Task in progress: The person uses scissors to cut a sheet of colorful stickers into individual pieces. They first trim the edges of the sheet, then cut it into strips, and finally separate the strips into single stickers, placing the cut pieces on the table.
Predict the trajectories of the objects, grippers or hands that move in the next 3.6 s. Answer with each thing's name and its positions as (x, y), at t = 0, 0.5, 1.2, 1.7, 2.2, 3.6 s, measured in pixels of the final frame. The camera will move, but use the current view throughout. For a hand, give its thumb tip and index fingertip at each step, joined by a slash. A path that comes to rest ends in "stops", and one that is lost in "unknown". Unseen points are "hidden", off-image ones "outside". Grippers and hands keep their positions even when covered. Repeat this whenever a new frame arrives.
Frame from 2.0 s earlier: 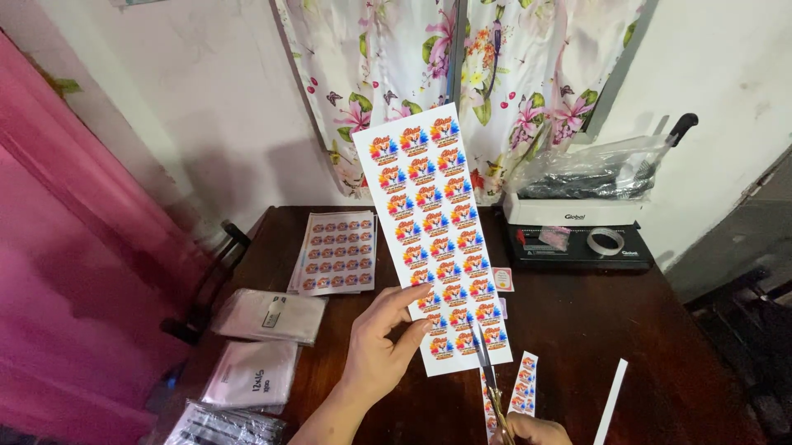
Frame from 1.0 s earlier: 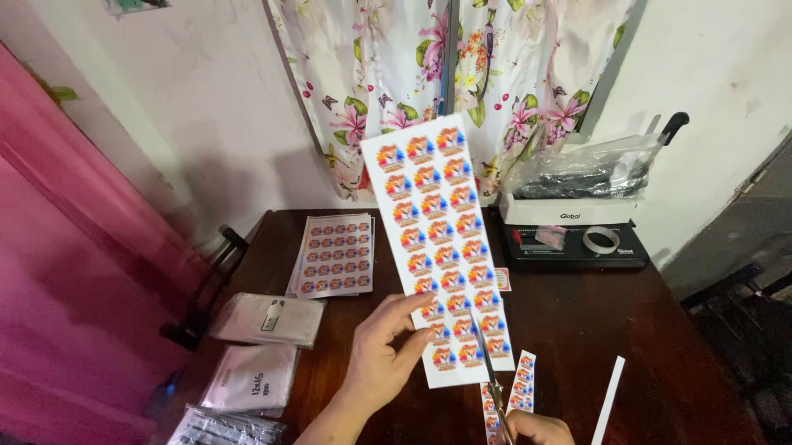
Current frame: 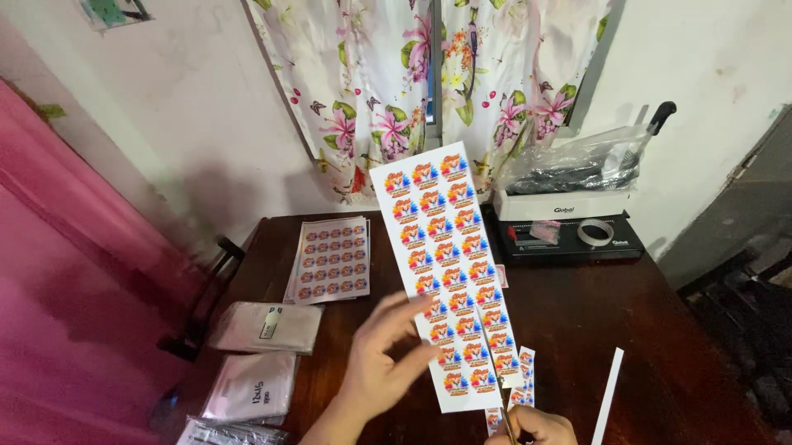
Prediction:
gold-handled scissors: (505, 414) (501, 389) (503, 386) (503, 385) (507, 382) (528, 392)
colorful sticker sheet: (448, 278) (466, 316) (467, 320) (471, 340) (477, 346) (500, 361)
left hand: (433, 344)/(427, 298) (441, 357)/(442, 311) (445, 362)/(446, 318) (443, 356)/(448, 316) (449, 367)/(456, 328) (474, 388)/(484, 348)
right hand: (487, 437)/(517, 437) (496, 435)/(491, 406) (491, 429)/(507, 434) (496, 434)/(493, 413) (493, 429)/(503, 426) (502, 413)/(509, 400)

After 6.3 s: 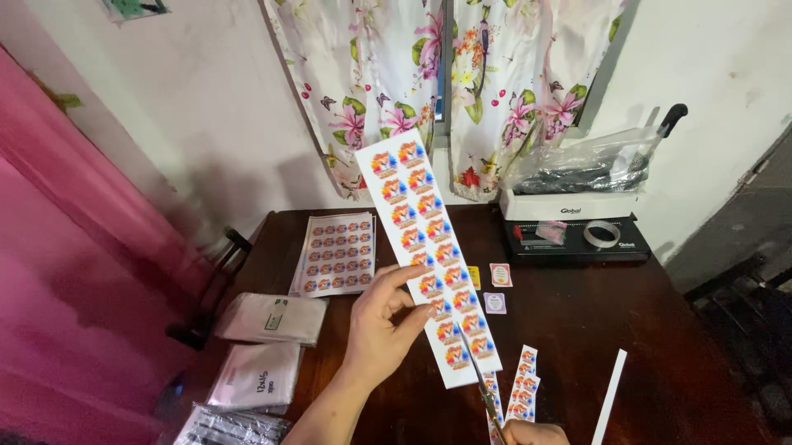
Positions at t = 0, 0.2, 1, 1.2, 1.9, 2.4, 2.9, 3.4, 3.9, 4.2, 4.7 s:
gold-handled scissors: hidden (493, 396) (496, 400) (500, 388) (500, 392) (501, 388) (503, 397) (502, 388) (504, 379) (499, 378) (522, 377)
colorful sticker sheet: (429, 257) (453, 284) (454, 286) (471, 308) (469, 318) (475, 340) (476, 342) (476, 352) (483, 359) (476, 362) (505, 376)
left hand: (431, 309)/(423, 271) (450, 333)/(446, 293) (454, 335)/(448, 296) (470, 357)/(466, 316) (468, 356)/(464, 310) (463, 350)/(465, 317) (466, 350)/(467, 317) (457, 333)/(457, 302) (465, 344)/(467, 313) (461, 332)/(462, 301) (493, 349)/(494, 320)

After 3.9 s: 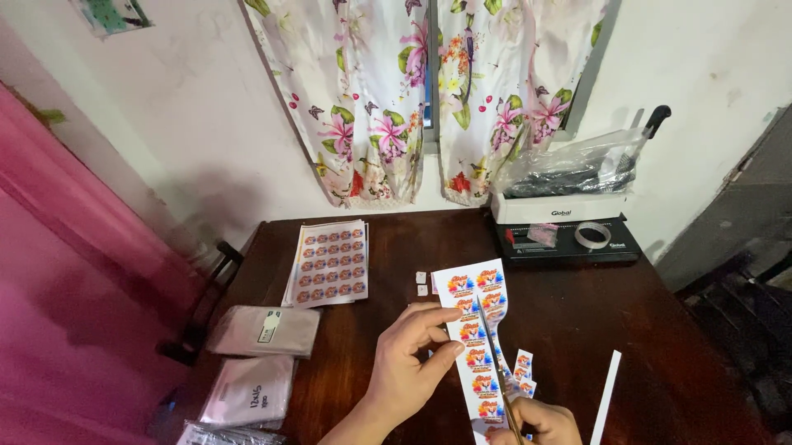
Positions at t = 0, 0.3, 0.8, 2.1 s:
gold-handled scissors: (500, 381) (495, 380) (517, 378) (505, 339)
colorful sticker sheet: (476, 361) (470, 364) (499, 377) (510, 376)
left hand: (458, 347)/(459, 316) (454, 335)/(454, 304) (486, 351)/(486, 322) (424, 343)/(438, 322)
right hand: (492, 432)/(519, 440) (487, 438)/(518, 437) (505, 428)/(525, 432) (536, 394)/(536, 381)

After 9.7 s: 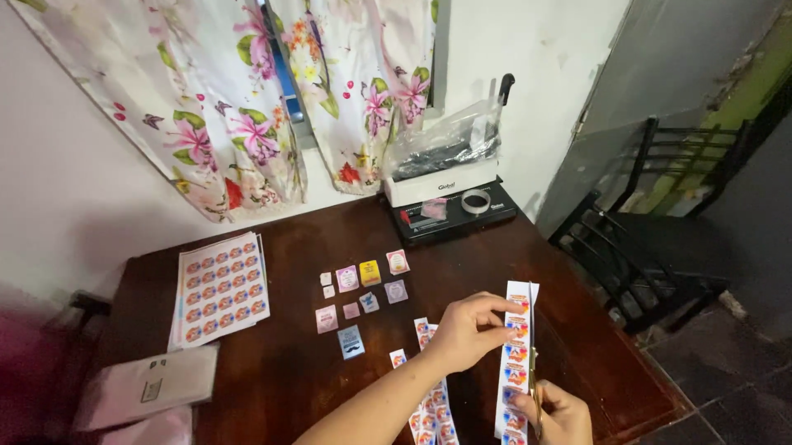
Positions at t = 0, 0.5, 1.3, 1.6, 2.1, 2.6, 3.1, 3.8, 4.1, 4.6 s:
gold-handled scissors: (533, 368) (546, 371) (572, 386) (562, 409) (560, 440) (485, 411) (440, 416) (419, 414) (420, 410) (422, 407)
colorful sticker sheet: (516, 365) (477, 351) (474, 377) (472, 374) (457, 384) outside outside outside outside outside
single colorful sticker: hidden hidden hidden hidden hidden hidden hidden hidden (365, 368) (374, 386)
left hand: (514, 336)/(520, 313) (485, 323)/(503, 287) (490, 358)/(531, 330) (488, 363)/(521, 336) (475, 355)/(486, 326) (390, 396)/(411, 366) (342, 430)/(364, 391) (327, 425)/(349, 385) (324, 425)/(347, 383) (321, 422)/(332, 396)
right hand: (516, 397)/(518, 395) (559, 420)/(576, 422) (595, 437)/(630, 440) outside outside outside/(529, 444) outside outside outside/(464, 443) outside

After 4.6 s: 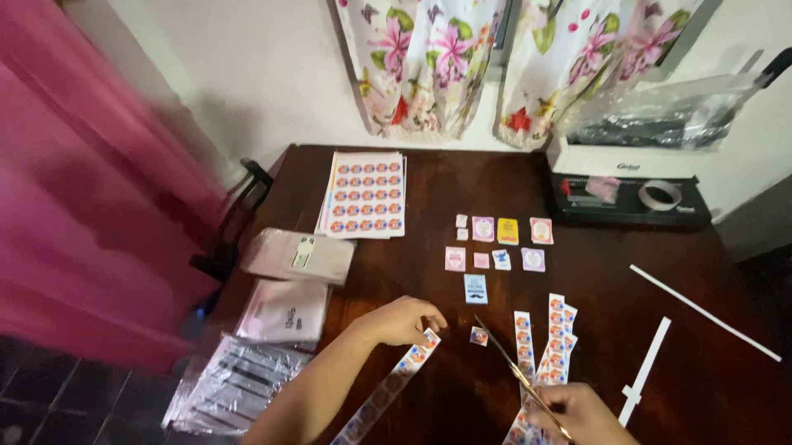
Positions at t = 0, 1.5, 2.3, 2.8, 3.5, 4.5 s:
gold-handled scissors: (520, 373) (476, 238) (444, 331) (446, 329) (462, 317) (460, 299)
colorful sticker sheet: (390, 387) (371, 301) (351, 315) (355, 313) (355, 279) (377, 262)
left hand: (426, 343)/(441, 325) (400, 308)/(408, 297) (398, 300)/(401, 298) (395, 306)/(403, 299) (391, 272)/(394, 266) (416, 255)/(422, 250)
right hand: (525, 418)/(540, 425) (448, 287)/(453, 282) (457, 384)/(448, 366) (458, 384)/(460, 379) (468, 365)/(457, 350) (461, 346)/(468, 351)

